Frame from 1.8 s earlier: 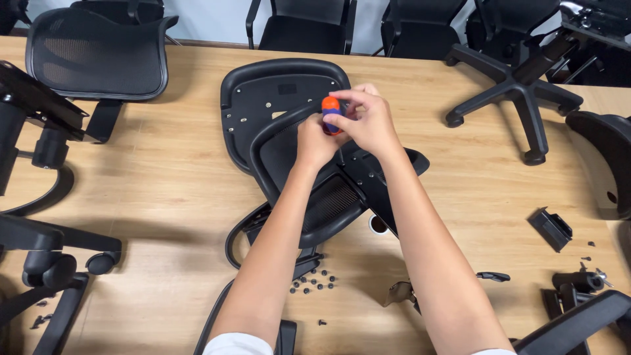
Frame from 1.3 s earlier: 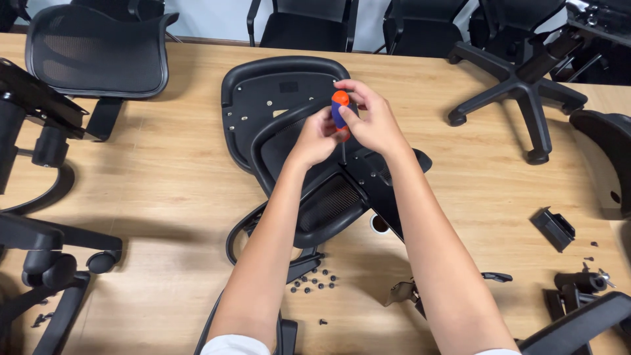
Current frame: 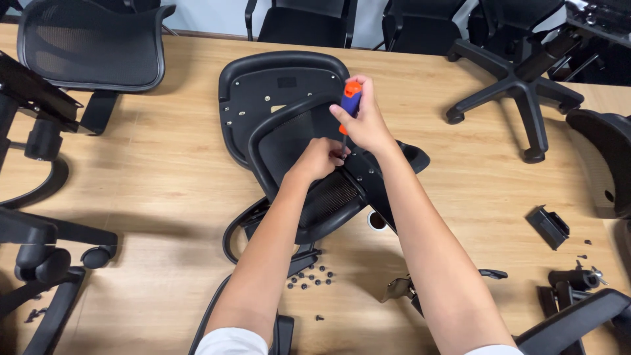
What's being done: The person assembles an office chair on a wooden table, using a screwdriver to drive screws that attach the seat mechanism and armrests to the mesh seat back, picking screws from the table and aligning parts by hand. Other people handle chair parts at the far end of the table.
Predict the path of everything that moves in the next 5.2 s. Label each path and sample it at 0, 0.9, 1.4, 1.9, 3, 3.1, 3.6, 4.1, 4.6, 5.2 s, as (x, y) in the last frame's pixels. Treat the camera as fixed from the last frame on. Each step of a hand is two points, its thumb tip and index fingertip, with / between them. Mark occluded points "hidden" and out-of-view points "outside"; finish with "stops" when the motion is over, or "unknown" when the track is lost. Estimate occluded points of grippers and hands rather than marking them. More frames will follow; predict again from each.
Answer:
orange and blue screwdriver: (348, 113) (344, 118) (340, 120) (341, 115) (341, 113) (340, 111) (344, 114) (347, 103) (344, 122) (339, 134)
left hand: (338, 162)/(347, 152) (337, 162)/(347, 152) (349, 159)/(338, 156) (340, 166)/(333, 158) (351, 124)/(340, 110) (351, 125)/(351, 104) (340, 141)/(354, 117) (342, 156)/(342, 145) (326, 200)/(324, 192) (305, 263)/(313, 249)
right hand: (331, 109)/(349, 80) (323, 120)/(343, 77) (321, 119)/(329, 98) (336, 103)/(334, 81) (329, 102)/(330, 83) (335, 97)/(331, 76) (336, 94)/(338, 66) (340, 87)/(344, 68) (336, 105)/(340, 86) (330, 116)/(334, 98)

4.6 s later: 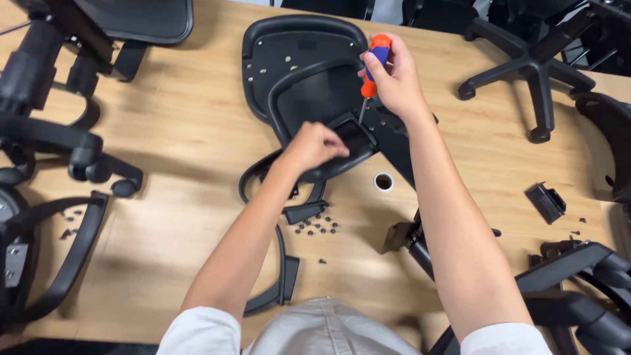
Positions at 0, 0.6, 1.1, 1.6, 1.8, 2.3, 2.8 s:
orange and blue screwdriver: (372, 75) (365, 88) (381, 76) (374, 63) (374, 56) (373, 51) (367, 57)
left hand: (344, 153)/(343, 145) (314, 220)/(323, 207) (303, 222)/(312, 211) (323, 111)/(319, 111) (347, 97)/(346, 82) (355, 92)/(357, 86) (361, 87)/(361, 84)
right hand: (367, 56)/(372, 38) (359, 68)/(365, 52) (379, 57)/(385, 42) (380, 39)/(385, 28) (380, 33)/(387, 21) (373, 38)/(383, 14) (366, 43)/(375, 19)

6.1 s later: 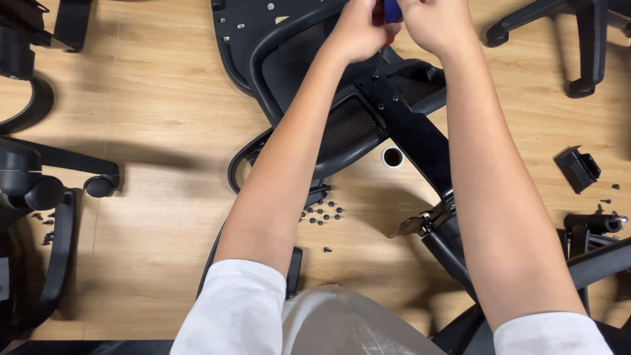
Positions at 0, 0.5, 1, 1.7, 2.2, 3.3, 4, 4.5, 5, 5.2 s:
orange and blue screwdriver: (391, 20) (390, 21) (388, 20) (387, 17) (390, 17) (405, 8) (406, 11) (409, 10) (409, 19) (421, 38)
left hand: (401, 26)/(395, 8) (409, 31)/(395, 0) (403, 37)/(390, 15) (400, 41)/(385, 13) (401, 56)/(383, 33) (368, 79)/(376, 69) (367, 77)/(380, 70) (380, 62)/(370, 55) (363, 64)/(366, 68) (336, 74)/(345, 77)

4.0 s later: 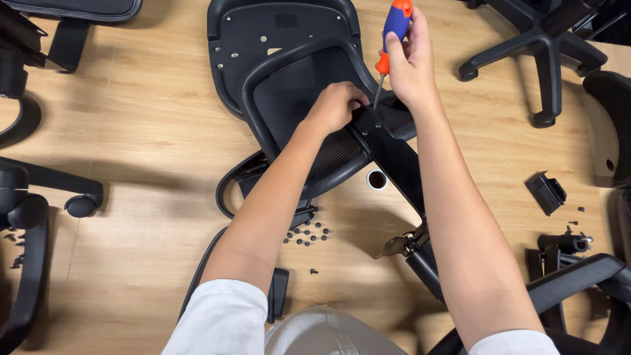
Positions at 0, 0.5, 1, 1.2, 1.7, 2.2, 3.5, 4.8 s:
orange and blue screwdriver: (388, 49) (391, 49) (392, 57) (403, 73) (408, 82) (393, 78) (412, 138) (420, 126)
left hand: (354, 106)/(366, 99) (366, 92)/(357, 86) (351, 94)/(353, 98) (325, 103)/(334, 106) (260, 117)/(263, 105) (279, 135)/(273, 125) (337, 244)/(340, 243) (329, 251)/(329, 250)
right hand: (389, 36)/(401, 3) (391, 34)/(405, 2) (393, 40)/(408, 9) (408, 54)/(423, 25) (415, 62)/(418, 32) (398, 59)/(402, 28) (421, 115)/(422, 94) (435, 94)/(429, 90)

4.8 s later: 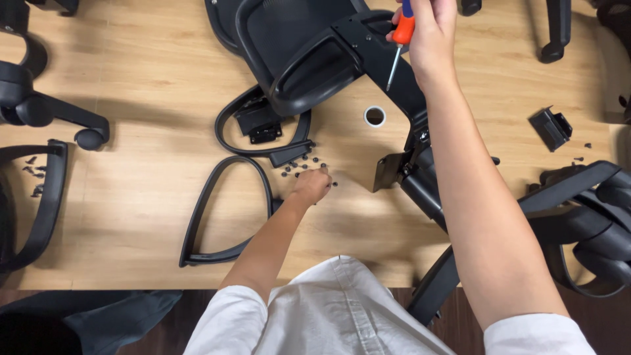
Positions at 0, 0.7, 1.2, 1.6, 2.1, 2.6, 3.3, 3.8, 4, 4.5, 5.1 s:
orange and blue screwdriver: (404, 28) outside outside (388, 2) outside outside outside stops
left hand: (327, 187)/(327, 187) (385, 32)/(379, 9) (387, 19)/(390, 7) outside outside outside outside outside outside outside outside
right hand: outside outside outside outside (373, 7)/outside (374, 13)/(383, 1) (376, 12)/outside (376, 19)/(384, 1) (372, 18)/outside (376, 20)/(385, 2) (377, 9)/outside

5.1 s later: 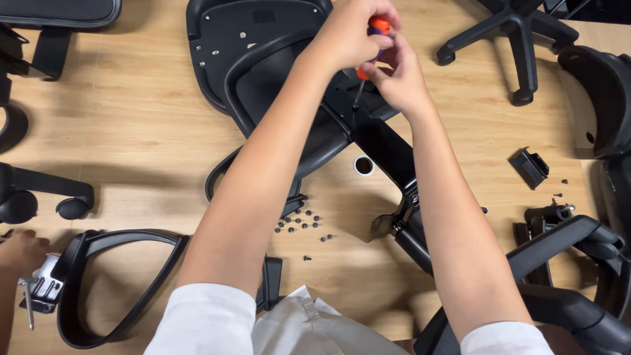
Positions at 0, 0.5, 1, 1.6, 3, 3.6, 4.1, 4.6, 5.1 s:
orange and blue screwdriver: (372, 55) (370, 56) (370, 52) (375, 51) (384, 46) (394, 50) (401, 56) (386, 42) (376, 52)
small black screw: (355, 108) (355, 108) (355, 108) (357, 108) hidden hidden hidden hidden (333, 238)
left hand: (391, 44)/(397, 20) (395, 42)/(384, 16) (390, 42)/(390, 12) (355, 103)/(364, 80) (368, 102)/(358, 101) (351, 154)/(345, 146) (319, 219)/(328, 213) (321, 225)/(327, 217) (359, 78)/(353, 56)
right hand: (360, 66)/(372, 33) (356, 64)/(372, 40) (363, 62)/(372, 37) (368, 58)/(381, 30) (366, 50)/(380, 24) (388, 33)/(398, 13) (389, 44)/(398, 20) (378, 43)/(393, 16) (367, 56)/(379, 25)

